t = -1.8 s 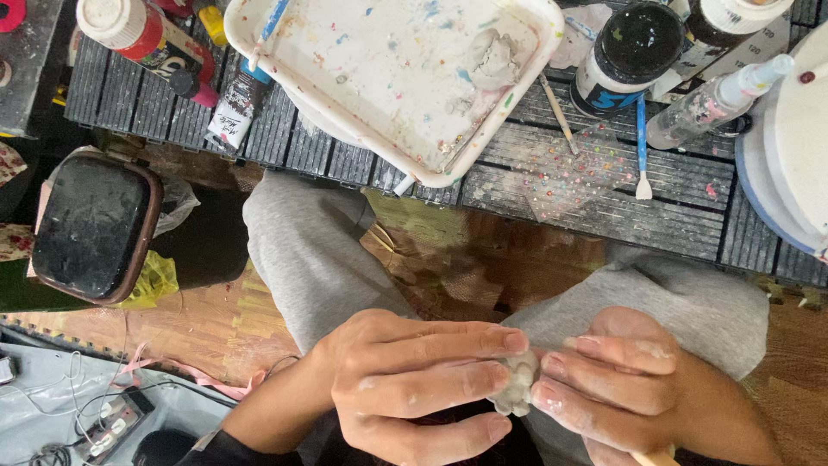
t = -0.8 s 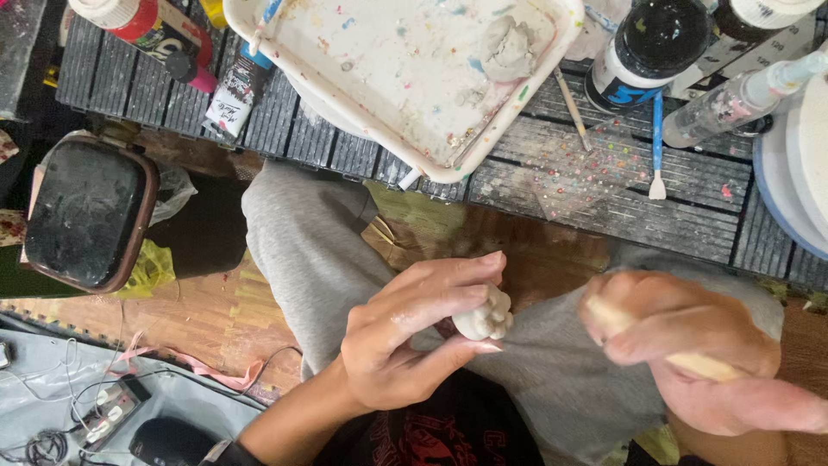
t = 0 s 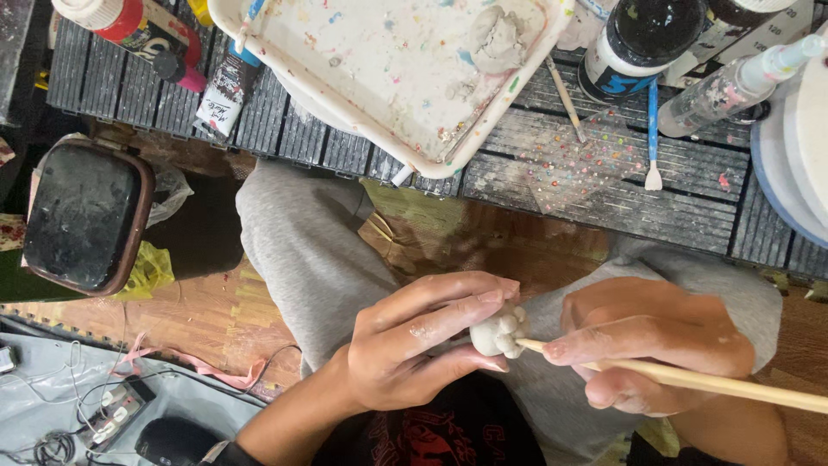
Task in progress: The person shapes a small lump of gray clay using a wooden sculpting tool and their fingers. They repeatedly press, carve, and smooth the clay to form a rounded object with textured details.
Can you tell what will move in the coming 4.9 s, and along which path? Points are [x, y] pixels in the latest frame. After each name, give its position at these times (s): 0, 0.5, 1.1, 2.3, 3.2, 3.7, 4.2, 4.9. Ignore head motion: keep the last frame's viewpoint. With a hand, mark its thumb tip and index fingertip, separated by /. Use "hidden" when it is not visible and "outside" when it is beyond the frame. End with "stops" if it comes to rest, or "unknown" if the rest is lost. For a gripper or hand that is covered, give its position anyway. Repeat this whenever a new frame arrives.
small gray clay sculpture: [499, 330] [496, 328] [497, 325] [492, 323] [492, 325] [489, 327] [491, 307] [489, 318]
wooden sculpting knife: [679, 378] [680, 368] [690, 357] [675, 364] [675, 370] [681, 353] [684, 355] [672, 374]
left hand: [499, 369]/[494, 296] [497, 368]/[490, 290] [489, 365]/[489, 286] [495, 361]/[485, 294] [475, 362]/[487, 283] [456, 335]/[496, 280] [464, 330]/[487, 269] [458, 345]/[484, 279]
right hand: [606, 390]/[573, 337] [604, 375]/[579, 335] [614, 365]/[586, 324] [586, 359]/[570, 332] [571, 375]/[564, 341] [582, 366]/[591, 325] [605, 329]/[600, 316] [575, 372]/[574, 333]

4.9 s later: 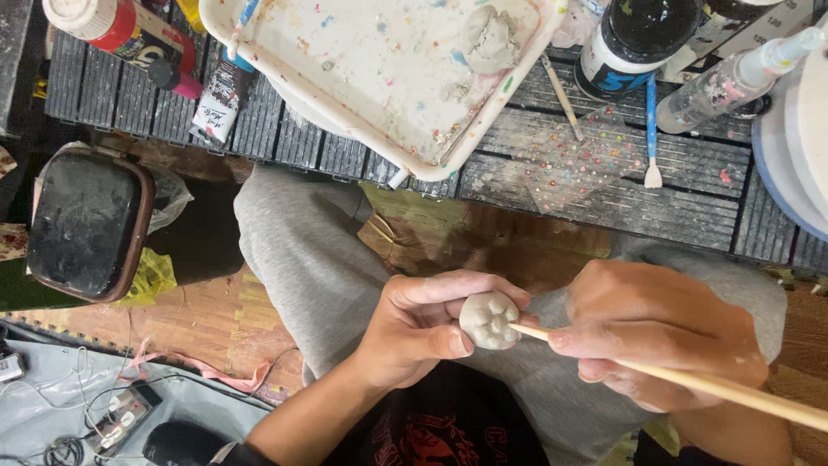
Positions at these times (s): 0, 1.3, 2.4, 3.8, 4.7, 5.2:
small gray clay sculpture: [489, 320] [484, 342] [484, 346] [480, 318] [482, 337] [486, 344]
wooden sculpting knife: [673, 375] [666, 410] [669, 407] [591, 405] [608, 426] [626, 429]
left hand: [458, 347]/[483, 281] [453, 365]/[485, 297] [452, 380]/[479, 304] [476, 362]/[467, 292] [461, 373]/[474, 306] [466, 384]/[473, 309]
right hand: [576, 374]/[574, 335] [571, 404]/[570, 368] [587, 406]/[576, 365] [538, 389]/[541, 346] [540, 411]/[562, 372] [549, 415]/[577, 377]

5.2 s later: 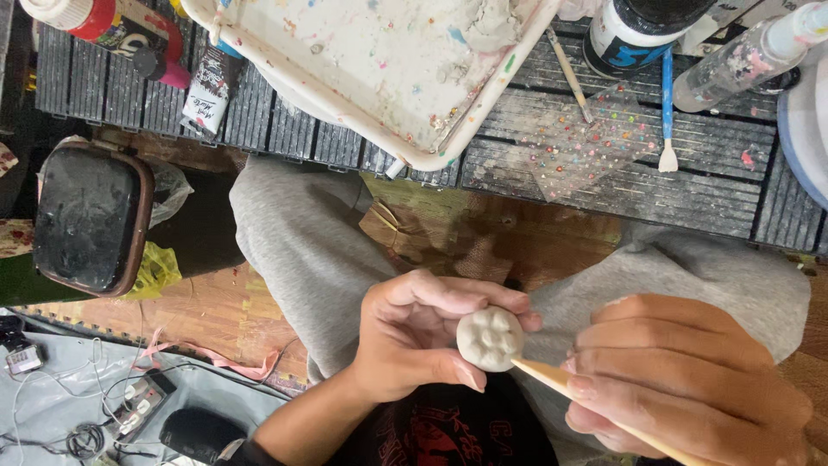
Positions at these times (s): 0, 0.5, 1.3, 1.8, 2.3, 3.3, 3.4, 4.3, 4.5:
small gray clay sculpture: [489, 339] [488, 347] [483, 356] [483, 374] [484, 370] [491, 363] [491, 364] [486, 360] [484, 355]
wooden sculpting knife: [634, 431] [640, 428] [634, 436] [657, 425] [658, 431] [670, 419] [669, 419] [678, 386] [683, 404]
left hand: [469, 380]/[475, 304] [479, 386]/[468, 324] [479, 391]/[458, 336] [473, 405]/[450, 347] [476, 401]/[451, 345] [468, 426]/[480, 321] [468, 425]/[483, 323] [461, 407]/[480, 313] [466, 408]/[480, 317]
right hand: [554, 413]/[582, 377] [563, 409]/[585, 379] [555, 422]/[574, 385] [564, 414]/[570, 384] [567, 414]/[585, 395] [572, 412]/[583, 382] [572, 412]/[580, 379] [572, 376]/[576, 349] [580, 400]/[587, 370]

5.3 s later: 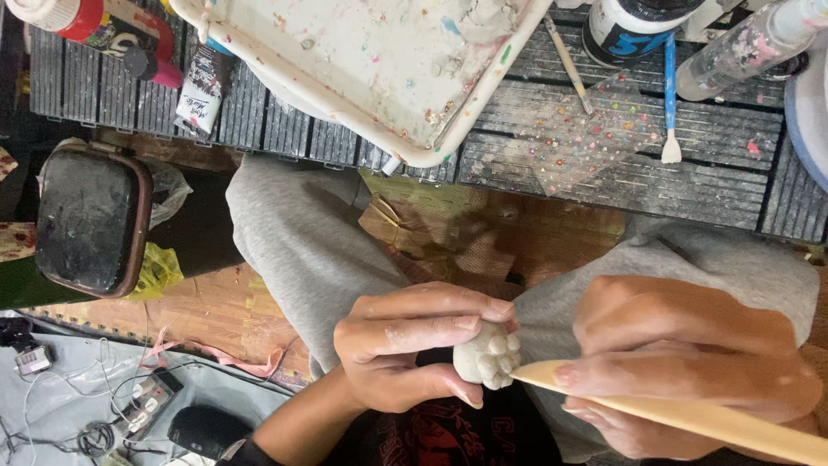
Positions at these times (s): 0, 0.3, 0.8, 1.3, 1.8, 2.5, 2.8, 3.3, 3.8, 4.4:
small gray clay sculpture: [486, 353] [488, 355] [482, 329] [485, 332] [487, 332] [488, 339] [494, 339] [500, 346] [493, 303] [491, 278]
wooden sculpting knife: [673, 412] [685, 396] [657, 410] [649, 403] [648, 405] [656, 403] [673, 396] [675, 383] [697, 351] [639, 313]
left hand: [468, 406]/[475, 321] [469, 407]/[483, 313] [470, 390]/[471, 295] [475, 391]/[472, 299] [470, 381]/[474, 292] [467, 381]/[477, 300] [476, 374]/[487, 298] [480, 365]/[495, 307] [459, 303]/[509, 266] [440, 290]/[491, 231]
right hand: [564, 391]/[573, 362] [572, 391]/[581, 364] [567, 391]/[570, 374] [547, 373]/[554, 343] [575, 396]/[574, 371] [561, 389]/[566, 367] [582, 394]/[580, 372] [590, 383]/[555, 380] [599, 346]/[608, 326] [560, 307]/[583, 272]

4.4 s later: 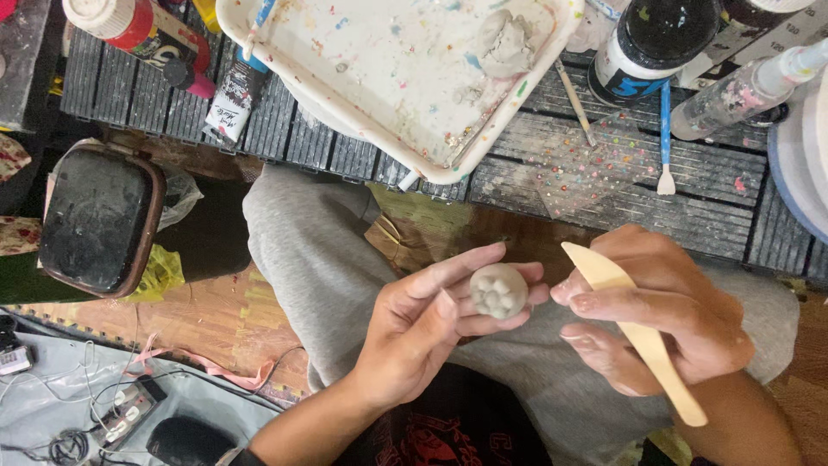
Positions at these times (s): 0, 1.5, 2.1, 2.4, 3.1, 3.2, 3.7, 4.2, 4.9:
small gray clay sculpture: [498, 291] [495, 288] [501, 311] [498, 296] [492, 269] [493, 269] [486, 267] [491, 278] [489, 281]
wooden sculpting knife: [638, 330] [668, 349] [670, 316] [677, 301] [649, 354] [650, 354] [634, 386] [660, 347] [660, 334]
left hand: [449, 299]/[499, 247] [470, 297]/[499, 245] [474, 292]/[521, 277] [471, 284]/[512, 264] [473, 277]/[496, 234] [475, 279]/[497, 234] [469, 279]/[490, 232] [475, 298]/[490, 245] [476, 304]/[486, 245]
right hand: [563, 322]/[586, 289] [588, 322]/[559, 301] [598, 297]/[563, 302] [603, 276]/[574, 287] [565, 290]/[559, 282] [562, 292]/[557, 285] [556, 322]/[550, 308] [586, 308]/[563, 291] [588, 302]/[561, 287]

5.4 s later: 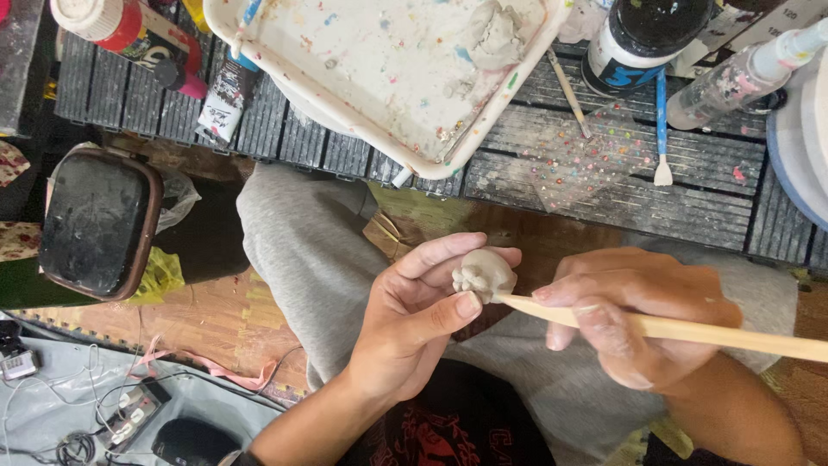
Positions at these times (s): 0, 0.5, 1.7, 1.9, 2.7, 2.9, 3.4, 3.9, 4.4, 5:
small gray clay sculpture: [484, 274] [473, 256] [478, 269] [482, 285] [485, 304] [488, 309] [491, 315] [498, 312] [489, 287] [496, 320]
wooden sculpting knife: [660, 328] [635, 345] [635, 374] [654, 345] [666, 299] [665, 302] [675, 299] [695, 287] [665, 289] [658, 289]
left hand: [471, 303]/[480, 239] [453, 270]/[468, 221] [470, 300]/[474, 228] [478, 322]/[479, 243] [487, 347]/[480, 278] [488, 350]/[486, 281] [493, 351]/[493, 282] [499, 321]/[492, 276] [493, 315]/[499, 258] [505, 351]/[495, 291]
right hand: [589, 296]/[561, 286] [537, 314]/[546, 277] [527, 331]/[525, 308] [548, 326]/[558, 295] [566, 319]/[563, 300] [566, 328]/[565, 305] [592, 336]/[587, 308] [644, 286]/[599, 271] [635, 295]/[555, 244] [589, 324]/[571, 300]

